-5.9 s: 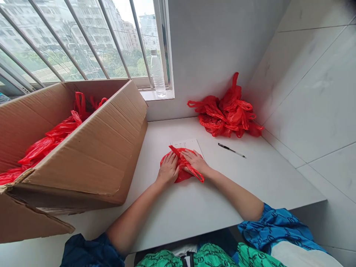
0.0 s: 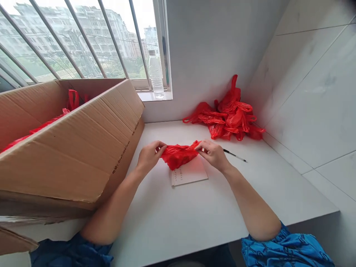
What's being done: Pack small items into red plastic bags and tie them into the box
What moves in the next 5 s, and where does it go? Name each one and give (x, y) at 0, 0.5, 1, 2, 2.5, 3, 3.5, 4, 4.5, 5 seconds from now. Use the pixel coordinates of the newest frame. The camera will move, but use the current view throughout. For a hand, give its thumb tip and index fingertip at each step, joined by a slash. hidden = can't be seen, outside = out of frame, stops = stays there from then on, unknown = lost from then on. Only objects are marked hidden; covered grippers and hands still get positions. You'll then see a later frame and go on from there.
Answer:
red plastic bag: (179, 156) (182, 159) (180, 155) (181, 160) (180, 167) (180, 172) stops
small red patterned packets: hidden hidden hidden hidden (179, 159) (180, 164) (179, 163) (183, 165) stops
left hand: (164, 148)/(166, 150) (176, 156)/(179, 155) (158, 144)/(164, 142) (182, 170)/(175, 174) (172, 174)/(167, 176) (169, 175)/(166, 171) (170, 168)/(169, 154) (176, 163)/(176, 165) (179, 165)/(174, 164) (178, 160)/(178, 161)
right hand: (198, 149)/(197, 152) (185, 157)/(189, 156) (207, 145)/(208, 142) (186, 161)/(187, 161) (189, 163)/(189, 156) (186, 168)/(188, 158) (193, 167)/(185, 168) (194, 160)/(190, 160) (194, 160)/(192, 161) (188, 160)/(189, 157)

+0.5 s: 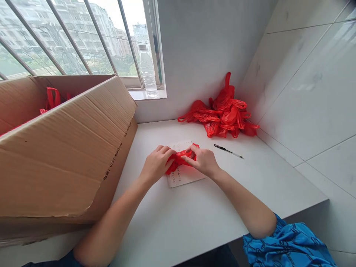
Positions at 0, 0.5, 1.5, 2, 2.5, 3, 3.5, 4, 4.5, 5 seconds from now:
red plastic bag: (180, 159) (178, 155) (179, 161) (179, 169) (179, 174) (179, 173) (180, 175) stops
small red patterned packets: hidden hidden hidden (177, 160) (177, 165) (176, 164) (181, 166) stops
left hand: (173, 157)/(176, 156) (154, 145)/(160, 143) (181, 171)/(173, 176) (170, 176)/(164, 179) (167, 178)/(163, 173) (167, 170)/(166, 156) (173, 165)/(174, 167) (177, 166)/(171, 165) (176, 161)/(176, 162) (178, 163)/(178, 163)
right hand: (183, 157)/(187, 156) (205, 144)/(205, 141) (184, 162)/(185, 162) (187, 163)/(187, 156) (184, 169)/(185, 158) (191, 167)/(183, 168) (192, 160)/(188, 160) (192, 160)/(190, 161) (186, 161)/(186, 157) (185, 162)/(181, 156)

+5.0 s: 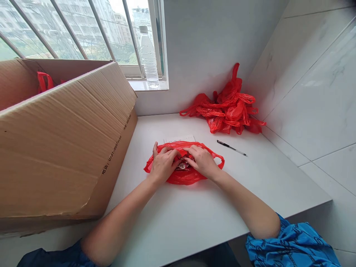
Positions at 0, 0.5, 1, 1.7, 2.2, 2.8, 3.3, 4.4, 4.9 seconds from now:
red plastic bag: (183, 171) (184, 171) (184, 172) (184, 172) (184, 172) (184, 173) (183, 172) (180, 155) (160, 139)
left hand: (179, 159)/(180, 159) (181, 156)/(179, 157) (182, 154)/(181, 151) (180, 151)/(178, 156) (179, 149)/(179, 152) (181, 151)/(180, 157) (177, 150)/(178, 154) (141, 118)/(134, 98) (129, 105)/(106, 72)
right hand: (186, 158)/(183, 152) (189, 153)/(187, 155) (191, 154)/(188, 156) (189, 152)/(187, 147) (188, 152)/(186, 150) (187, 152)/(186, 157) (188, 153)/(183, 155) (225, 109)/(221, 111) (185, 112)/(203, 73)

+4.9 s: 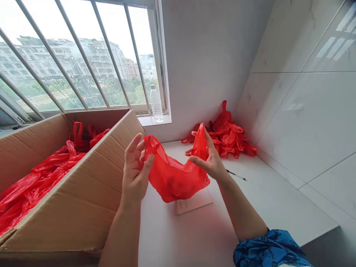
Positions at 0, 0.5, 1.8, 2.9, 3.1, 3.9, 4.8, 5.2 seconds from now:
red plastic bag: (176, 178) (182, 187) (183, 193) (183, 184) (186, 185) (187, 190) stops
left hand: (155, 156)/(142, 136) (178, 164)/(174, 149) (183, 169)/(187, 159) (170, 166)/(173, 168) (185, 177)/(187, 173) (182, 181)/(185, 173) stops

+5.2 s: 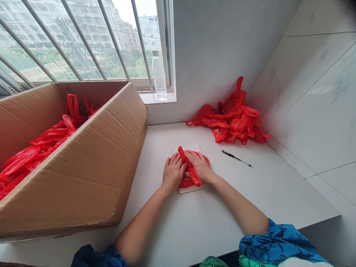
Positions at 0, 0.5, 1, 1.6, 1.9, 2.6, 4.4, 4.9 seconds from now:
red plastic bag: (189, 171) (188, 172) (188, 172) (189, 171) (191, 176) hidden (58, 134) (58, 134)
left hand: (184, 164)/(186, 156) (184, 164)/(187, 157) (184, 164)/(187, 158) (185, 164)/(187, 158) (187, 171)/(188, 166) unknown
right hand: (184, 172)/(185, 153) (184, 173)/(184, 154) (184, 173)/(184, 154) (184, 171)/(184, 154) (188, 171)/(187, 161) (185, 195)/(185, 193) (185, 178)/(181, 177) (211, 125)/(214, 114)

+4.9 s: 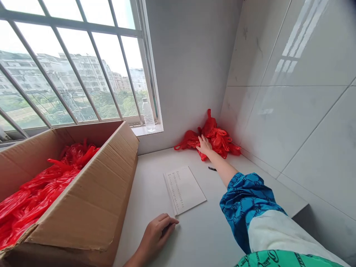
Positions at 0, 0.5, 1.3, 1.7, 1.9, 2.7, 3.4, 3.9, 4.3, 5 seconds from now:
red plastic bag: (190, 139) (188, 150) (183, 161) (182, 181) (180, 181) (180, 189) (176, 190) (176, 191) (176, 195) (183, 187)
left hand: (174, 223)/(179, 224) (173, 224)/(178, 225) (175, 225)/(180, 225) (166, 197)/(168, 195) (170, 188)/(169, 184) (176, 193)/(177, 185) (168, 190)/(170, 186) (169, 190)/(169, 193) (163, 187)/(162, 181) (168, 190)/(157, 173)
right hand: (197, 147)/(198, 138) (193, 158)/(194, 154) (191, 149)/(191, 152) (193, 172)/(192, 173) (185, 185)/(184, 180) (182, 189)/(179, 181) (187, 183)/(186, 182) (185, 185)/(185, 187) (192, 182)/(191, 176) (195, 176)/(196, 166)

